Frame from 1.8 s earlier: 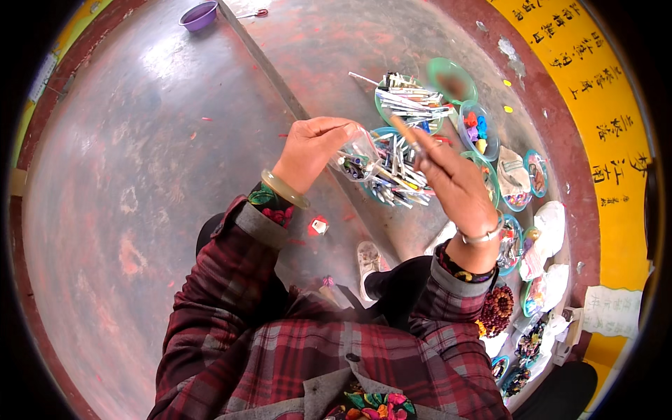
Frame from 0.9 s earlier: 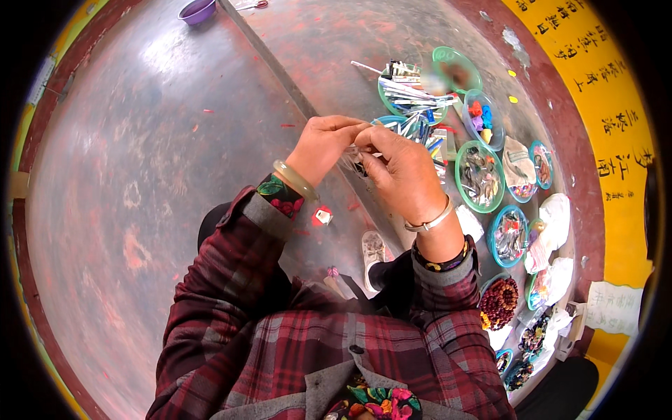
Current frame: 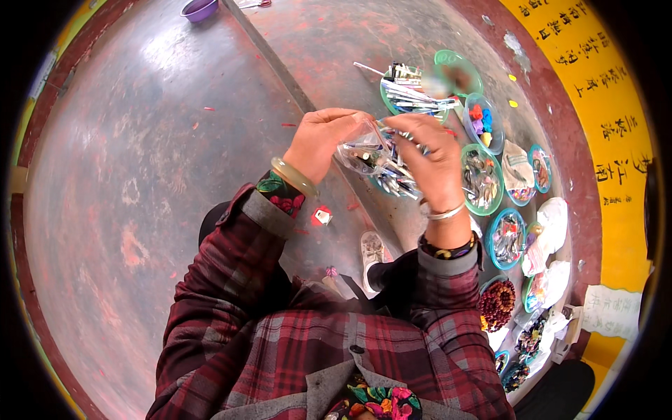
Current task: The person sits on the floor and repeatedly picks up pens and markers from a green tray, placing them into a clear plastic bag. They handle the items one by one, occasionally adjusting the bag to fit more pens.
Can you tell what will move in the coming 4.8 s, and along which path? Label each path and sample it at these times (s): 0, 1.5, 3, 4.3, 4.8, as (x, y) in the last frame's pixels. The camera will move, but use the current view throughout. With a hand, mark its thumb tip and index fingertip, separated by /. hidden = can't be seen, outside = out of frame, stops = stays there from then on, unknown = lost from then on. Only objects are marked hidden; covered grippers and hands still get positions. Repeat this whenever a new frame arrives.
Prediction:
clear zip bag of pens: (362, 151) (425, 120) (394, 124) (396, 131) (399, 137)
left hand: (357, 116)/(369, 118) (394, 160)/(398, 143) (393, 143)/(398, 126) (392, 152)/(397, 132) (392, 163)/(399, 142)
right hand: (396, 143)/(388, 120) (419, 138)/(419, 114) (416, 124)/(403, 108) (401, 134)/(404, 115) (405, 127)/(411, 111)

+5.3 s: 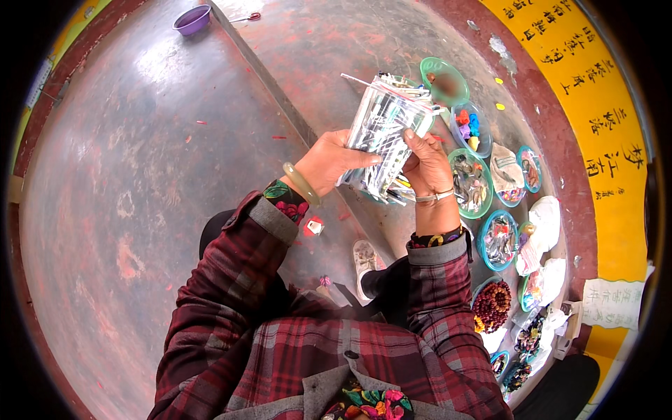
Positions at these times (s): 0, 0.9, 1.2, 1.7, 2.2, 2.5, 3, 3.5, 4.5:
clear zip bag of pens: (384, 136) (378, 142) (373, 143) (376, 147) (371, 149) (369, 147) (373, 146) (374, 146) (367, 159)
left hand: (378, 158)/(386, 142) (372, 153)/(382, 139) (371, 150)/(380, 131) (371, 156)/(383, 140) (361, 129)/(374, 122) (356, 124)/(369, 119) (355, 119)/(369, 119) (373, 138)/(382, 123) (373, 148)/(377, 135)
right hand: (408, 132)/(403, 125) (410, 128)/(396, 122) (402, 131)/(389, 123) (414, 141)/(399, 125) (403, 138)/(392, 125) (400, 137)/(392, 127) (402, 135)/(395, 124) (410, 133)/(398, 120) (395, 154)/(395, 149)

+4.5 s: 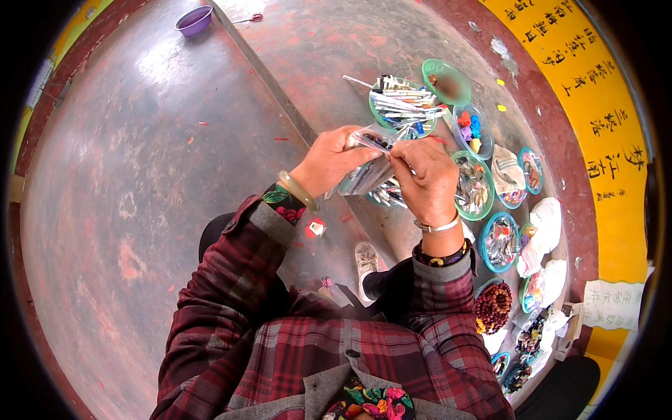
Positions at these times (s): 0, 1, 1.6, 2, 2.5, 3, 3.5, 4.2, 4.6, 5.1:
clear zip bag of pens: (370, 163) (369, 172) (380, 177) (385, 178) (387, 169) (387, 155) (395, 170) (394, 162) stops
left hand: (375, 152)/(379, 138) (346, 140)/(361, 133) (365, 212)/(379, 183) (371, 223)/(391, 197) (374, 211)/(388, 190) (379, 201)/(383, 177) (373, 190)/(371, 170) (380, 198)/(384, 174) (380, 204)/(383, 183) (374, 204)/(388, 187)
right hand: (397, 158)/(398, 153) (397, 177)/(398, 173) (405, 166)/(413, 164) (413, 154)/(419, 152) (421, 162)/(427, 158) (467, 157)/(477, 128) (418, 176)/(420, 144) (420, 172)/(422, 148) (431, 173)/(428, 144) (425, 166)/(425, 139)

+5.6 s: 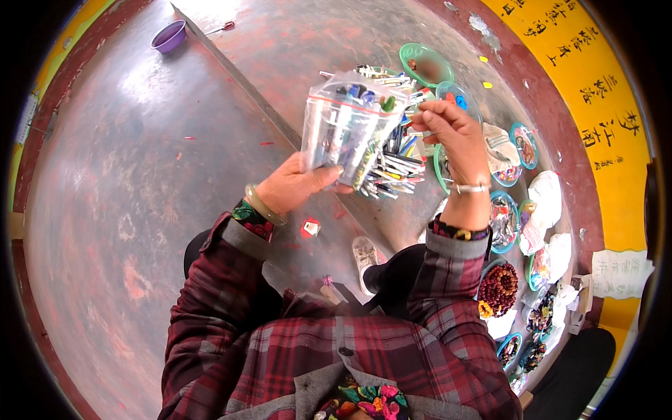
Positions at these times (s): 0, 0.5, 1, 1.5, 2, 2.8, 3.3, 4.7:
clear zip bag of pens: (351, 128) (337, 109) (344, 110) (359, 123) (365, 164) (374, 188) (379, 187) (335, 120)
white pen with dark tip: hidden hidden (404, 129) (446, 134) (420, 112) (424, 161) (393, 166) hidden
left hand: (335, 170)/(351, 150) (330, 143)/(345, 132) (332, 150)/(350, 135) (346, 161)/(361, 150) (344, 192)/(356, 187) (351, 220)/(360, 212) (356, 227)/(370, 209) (323, 153)/(336, 145)
right hand: (427, 114)/(421, 106) (379, 164)/(392, 159) (425, 125)/(424, 126) (460, 122)/(453, 118) (448, 140)/(438, 117) (432, 170)/(428, 156) (413, 167)/(406, 151) (395, 165)/(395, 161)

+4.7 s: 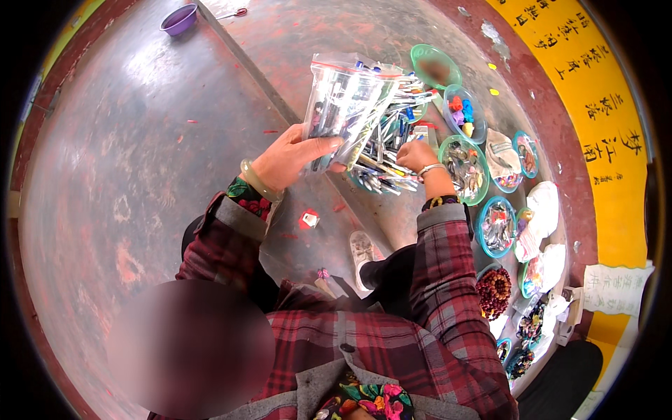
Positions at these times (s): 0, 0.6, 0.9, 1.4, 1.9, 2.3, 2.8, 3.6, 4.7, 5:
clear zip bag of pens: (349, 110) (351, 107) (353, 107) (356, 111) (369, 146) (374, 155) (375, 148) (367, 145) (342, 105) (346, 107)
cream white pen: hidden hidden hidden (388, 143) (465, 112) (436, 108) (407, 110) hidden hidden hidden
left hand: (334, 142)/(347, 135) (339, 141)/(351, 135) (341, 140)/(354, 135) (340, 143)/(353, 139) (352, 173)/(361, 171) (360, 182)/(367, 181) (361, 176)/(367, 176) (360, 177)/(368, 170) (333, 134)/(346, 126) (337, 138)/(349, 129)
right hand: (399, 162)/(399, 158) (353, 153)/(356, 150) (361, 152)/(361, 150) (389, 126)/(392, 118) (497, 107)/(506, 96) (464, 99)/(475, 84) (420, 104)/(426, 88) (402, 107)/(383, 102) (373, 159)/(384, 149) (374, 158)/(380, 153)

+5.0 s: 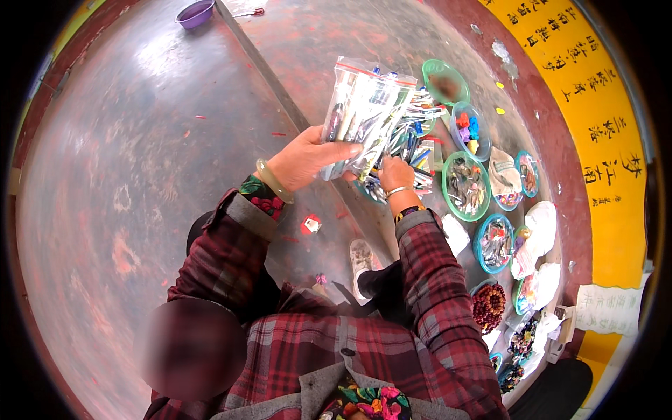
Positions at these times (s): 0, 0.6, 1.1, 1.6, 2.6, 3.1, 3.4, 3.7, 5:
clear zip bag of pens: (365, 118) (371, 127) (377, 159) (385, 170) (388, 166) (391, 167) (387, 165) (386, 165) (355, 118)
white and grey pen: hidden (436, 137) (480, 140) (457, 132) (432, 128) (426, 129) (422, 124) hidden hidden
left hand: (355, 147)/(366, 139) (361, 157)/(372, 149) (361, 186)/(371, 180) (370, 194)/(376, 192) (369, 192)/(377, 186) (371, 192)/(380, 187) (373, 190)/(379, 190) (374, 184)/(382, 187) (347, 143)/(360, 140)
right hand: (381, 169)/(387, 165) (446, 137)/(445, 137) (513, 138)/(511, 127) (501, 126)/(502, 115) (447, 119)/(451, 109) (434, 124)/(440, 112) (421, 127)/(427, 114) (420, 126)/(421, 117) (421, 145)/(419, 141)

